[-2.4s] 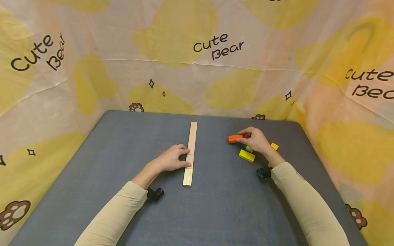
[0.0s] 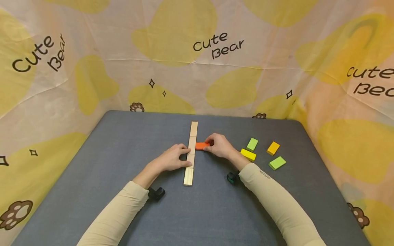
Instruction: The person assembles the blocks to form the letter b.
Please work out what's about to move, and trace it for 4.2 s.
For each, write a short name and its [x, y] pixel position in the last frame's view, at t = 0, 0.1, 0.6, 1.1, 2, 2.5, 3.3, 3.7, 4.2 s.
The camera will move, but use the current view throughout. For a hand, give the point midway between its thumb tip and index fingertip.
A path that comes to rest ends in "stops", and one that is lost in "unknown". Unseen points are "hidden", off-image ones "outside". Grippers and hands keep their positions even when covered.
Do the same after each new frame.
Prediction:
bright yellow block: [248, 155] [248, 155] [248, 155] [248, 155] [248, 155] [246, 156] [245, 157] [240, 155] [232, 152]
right hand: [202, 146] [202, 146] [204, 144] [217, 143] [245, 151] [246, 156] [241, 157] [236, 156] [228, 154]

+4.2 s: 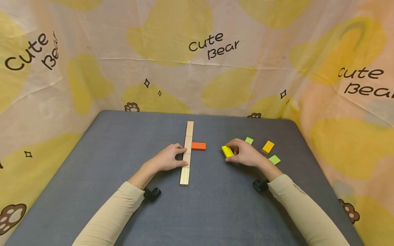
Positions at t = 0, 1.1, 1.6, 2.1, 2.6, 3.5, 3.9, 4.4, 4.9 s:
bright yellow block: [228, 152] [213, 149] stops
right hand: [224, 153] [209, 150] [208, 150] [208, 150] [212, 150] [235, 145] [244, 141] stops

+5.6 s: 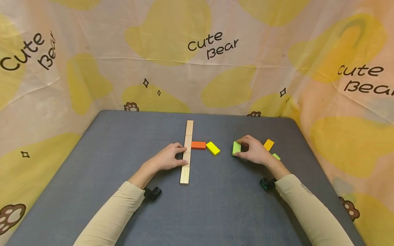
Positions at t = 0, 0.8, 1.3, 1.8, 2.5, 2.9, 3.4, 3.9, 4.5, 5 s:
light green block: [236, 148] [227, 159] [224, 162] stops
right hand: [233, 149] [223, 159] [220, 163] [219, 163] [220, 162] [230, 159] [247, 156] [264, 157] [269, 159] [264, 160]

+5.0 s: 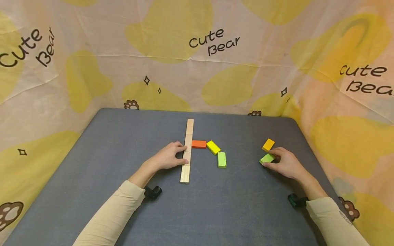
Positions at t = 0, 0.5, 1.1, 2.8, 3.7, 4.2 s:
light green block: [267, 159] [252, 163] [235, 169] [221, 177] [219, 175] [217, 175]
right hand: [263, 159] [248, 163] [230, 170] [216, 179] stops

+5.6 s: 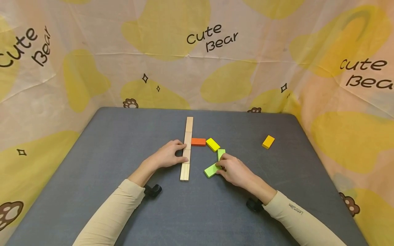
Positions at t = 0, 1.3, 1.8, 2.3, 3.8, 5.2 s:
golden yellow block: [268, 141] [268, 141] [268, 142] [268, 142] [253, 144] [215, 155]
right hand: [214, 171] [255, 145] [263, 138] [265, 139] [256, 146] [218, 158]

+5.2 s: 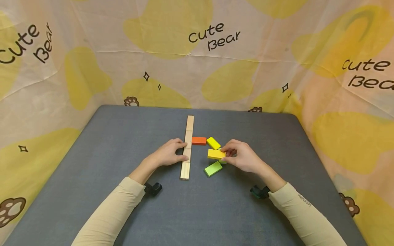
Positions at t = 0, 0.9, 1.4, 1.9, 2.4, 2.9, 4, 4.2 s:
golden yellow block: [216, 154] [200, 163] [198, 165] [198, 164] [197, 164] [198, 169] [197, 174] [197, 175]
right hand: [219, 158] [202, 166] [199, 166] [199, 166] [199, 166] [199, 172] [198, 178] [198, 178]

